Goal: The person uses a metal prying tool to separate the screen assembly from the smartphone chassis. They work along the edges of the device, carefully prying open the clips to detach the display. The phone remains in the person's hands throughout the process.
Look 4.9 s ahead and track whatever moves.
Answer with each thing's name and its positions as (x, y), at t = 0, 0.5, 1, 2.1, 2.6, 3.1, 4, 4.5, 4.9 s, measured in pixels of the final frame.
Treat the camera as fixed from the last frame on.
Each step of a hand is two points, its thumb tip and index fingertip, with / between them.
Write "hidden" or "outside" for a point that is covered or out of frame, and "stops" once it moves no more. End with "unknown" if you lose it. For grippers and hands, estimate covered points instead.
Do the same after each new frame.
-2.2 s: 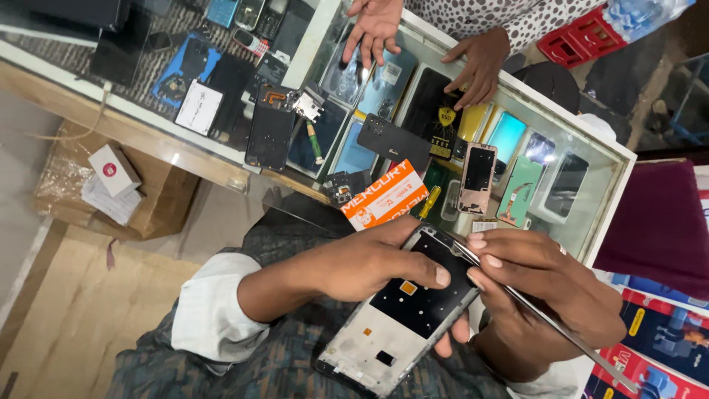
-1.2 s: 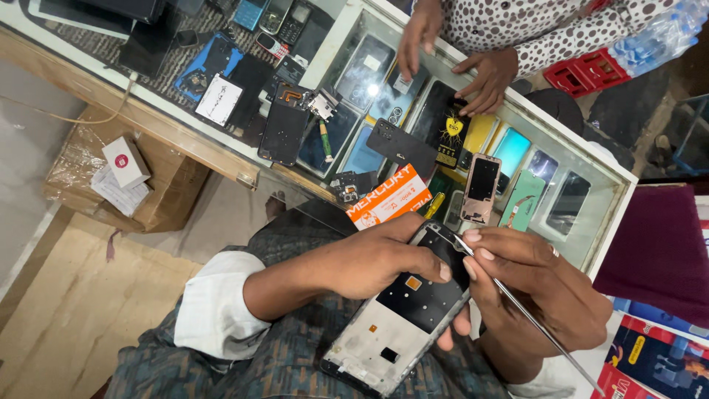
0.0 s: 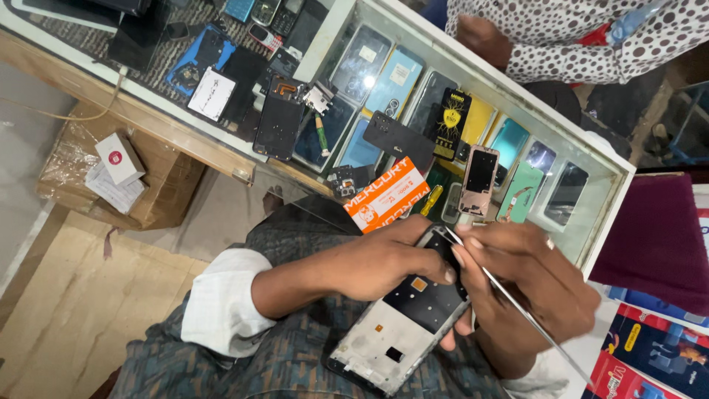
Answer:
thin metal prying tool: (520, 308) (525, 277) (527, 275) (524, 266) (535, 271) (537, 275) (530, 297) stops
left hand: (436, 271)/(448, 278) (445, 271)/(454, 300) (446, 271)/(456, 285) (457, 279)/(457, 304) (457, 274)/(458, 305) (457, 276)/(459, 303) (440, 279)/(450, 279) (448, 273)/(455, 283) (436, 281)/(447, 276)
right hand: (456, 239)/(475, 241) (456, 239)/(469, 230) (457, 241)/(472, 229) (464, 244)/(479, 227) (463, 244)/(478, 230) (461, 245)/(482, 233) (464, 234)/(486, 234) stops

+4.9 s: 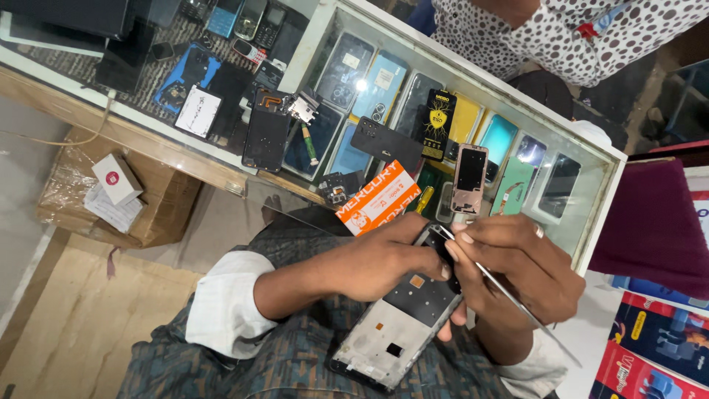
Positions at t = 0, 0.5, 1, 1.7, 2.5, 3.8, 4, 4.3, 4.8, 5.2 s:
black and silver smartphone chassis: (405, 306) (407, 308) (407, 313) (403, 318) (402, 316) (402, 314) (400, 314) (398, 314) (397, 315) (385, 305)
thin metal prying tool: (510, 296) (516, 303) (516, 279) (509, 323) (507, 298) (499, 288) (504, 292) (502, 292) (501, 273) (511, 267)
left hand: (425, 281)/(436, 276) (431, 275)/(443, 273) (440, 274)/(452, 287) (427, 292)/(436, 287) (428, 285)/(439, 287) (433, 276)/(436, 290) (426, 282)/(434, 287) (423, 285)/(434, 275) (423, 273)/(434, 282) (402, 260)/(453, 244)
right hand: (448, 234)/(466, 237) (449, 237)/(469, 237) (444, 243)/(459, 234) (444, 248)/(463, 252) (438, 245)/(457, 242) (447, 246)/(461, 246) (449, 245)/(460, 246) (445, 246)/(456, 247) (448, 247)/(455, 249) (479, 234)/(490, 238)

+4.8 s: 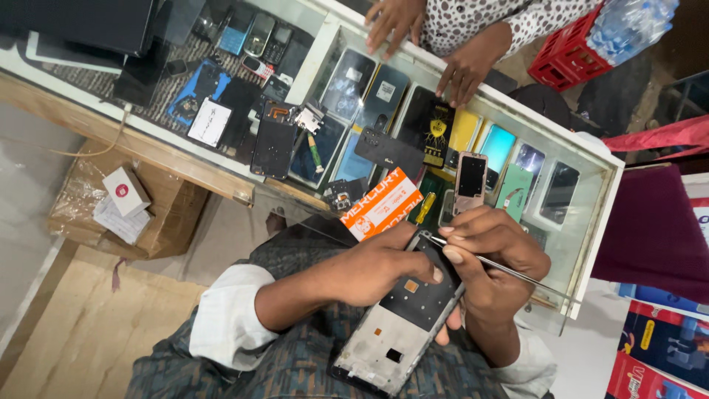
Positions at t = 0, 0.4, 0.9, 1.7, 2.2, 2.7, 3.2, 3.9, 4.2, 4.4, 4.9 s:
black and silver smartphone chassis: (402, 311) (391, 299) (400, 293) (401, 269) (423, 271) (420, 266) (367, 235) (444, 191) (444, 204) (446, 195) (413, 170)
thin metal prying tool: (501, 267) (511, 262) (486, 293) (500, 284) (547, 267) (531, 235) (535, 221) (538, 205) (526, 213) (502, 214) (442, 215)
left hand: (426, 270)/(437, 279) (406, 254)/(455, 241) (411, 248)/(454, 236) (425, 231)/(461, 210) (442, 232)/(474, 229) (448, 236)/(474, 245) (393, 213)/(421, 231) (390, 167)/(465, 170) (465, 223)/(468, 152) (487, 212)/(464, 143) (432, 185)/(444, 153)
right hand: (449, 244)/(457, 245) (479, 231)/(490, 235) (455, 227)/(472, 238) (486, 240)/(481, 231) (524, 233)/(516, 220) (498, 209)/(485, 198) (406, 187)/(407, 190) (510, 195)/(506, 199) (496, 205)/(490, 209) (493, 207)/(488, 213) (450, 203)/(451, 211)

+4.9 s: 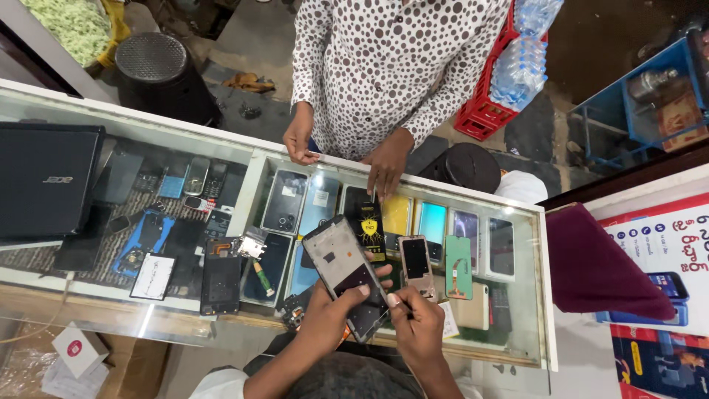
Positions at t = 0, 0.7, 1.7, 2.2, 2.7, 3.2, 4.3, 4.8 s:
black and silver smartphone chassis: (348, 277) (308, 239) (298, 242) (295, 248) (280, 262) (268, 263) (284, 278) (287, 283)
thin metal prying tool: (388, 310) (457, 314) (442, 287) (430, 300) (419, 314) (407, 329) (462, 341) (407, 380)
left hand: (364, 292)/(370, 256) (331, 261)/(340, 227) (330, 265)/(331, 226) (325, 271)/(328, 232) (308, 282)/(313, 243) (296, 283)/(305, 246) (321, 311)/(327, 268) (328, 316)/(336, 275)
right hand: (391, 297)/(395, 304) (469, 295)/(428, 274) (452, 276)/(431, 253) (453, 305)/(381, 298) (587, 221)/(524, 173) (391, 316)/(398, 302) (439, 331)/(446, 321) (382, 339)/(392, 331)

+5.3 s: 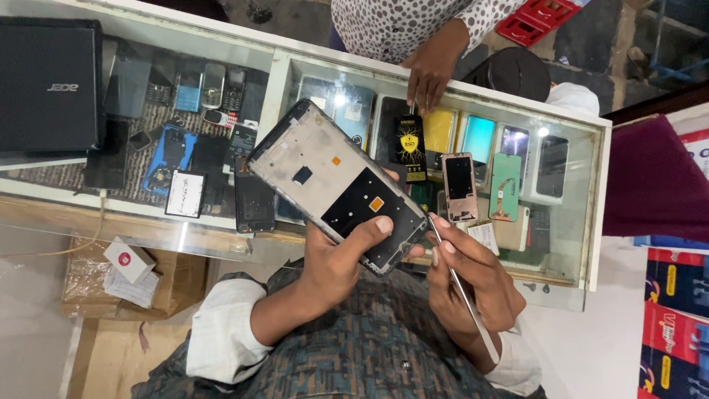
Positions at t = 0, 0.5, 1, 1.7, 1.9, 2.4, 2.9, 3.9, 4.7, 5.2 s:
black and silver smartphone chassis: (338, 186) (341, 187) (354, 195) (356, 201) (362, 221) stops
thin metal prying tool: (463, 290) (460, 291) (457, 283) (436, 269) (427, 275) (404, 279) (402, 282) (404, 276) (406, 272) (407, 265)
left hand: (385, 222)/(389, 179) (385, 218)/(390, 182) (395, 225)/(399, 191) (384, 220)/(389, 210) (381, 235)/(384, 237) (377, 242)/(375, 241) (376, 242)/(373, 241) stops
right hand: (436, 245)/(446, 242) (431, 245)/(440, 247) (433, 236)/(438, 240) (416, 241)/(421, 237) (404, 253)/(407, 249) (392, 260)/(398, 260) (389, 262)/(395, 263) (391, 260)/(396, 258) (391, 256)/(397, 254) (390, 252)/(396, 250)

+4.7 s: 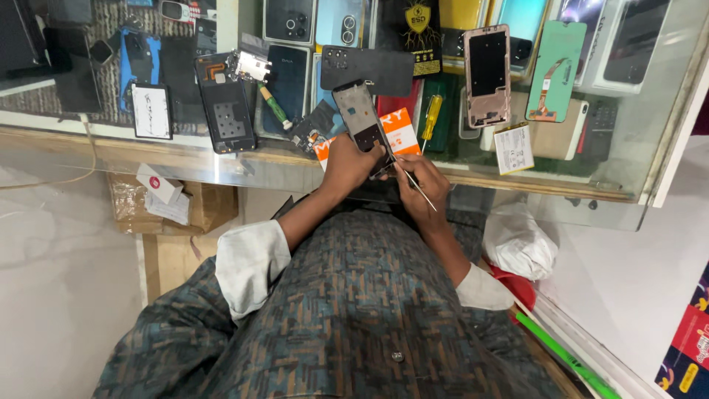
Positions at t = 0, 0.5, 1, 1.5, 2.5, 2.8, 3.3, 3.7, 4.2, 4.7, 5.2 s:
black and silver smartphone chassis: (363, 127) (363, 127) (363, 126) (361, 125) (362, 122) (361, 122) (361, 122) (364, 123) (363, 122) (362, 114) (366, 109)
thin metal prying tool: (414, 183) (415, 176) (417, 178) (412, 171) (407, 167) (405, 166) (400, 153) (404, 161) (405, 156) (470, 101) hidden
left hand: (380, 147)/(376, 146) (380, 147)/(376, 145) (380, 144)/(374, 142) (378, 141)/(372, 143) (378, 140)/(371, 141) (378, 142)/(371, 141) (378, 142)/(374, 141) (381, 143)/(376, 141) (380, 142)/(375, 142) (382, 135)/(377, 136) (386, 129)/(380, 123)
right hand: (397, 166)/(403, 163) (396, 161)/(402, 158) (396, 155)/(400, 153) (392, 152)/(398, 150) (388, 143)/(392, 140) (388, 143)/(392, 139) (386, 138)/(390, 133) (389, 141)/(393, 137) (387, 137)/(392, 134) (452, 121)/(458, 135) (433, 104)/(456, 97)

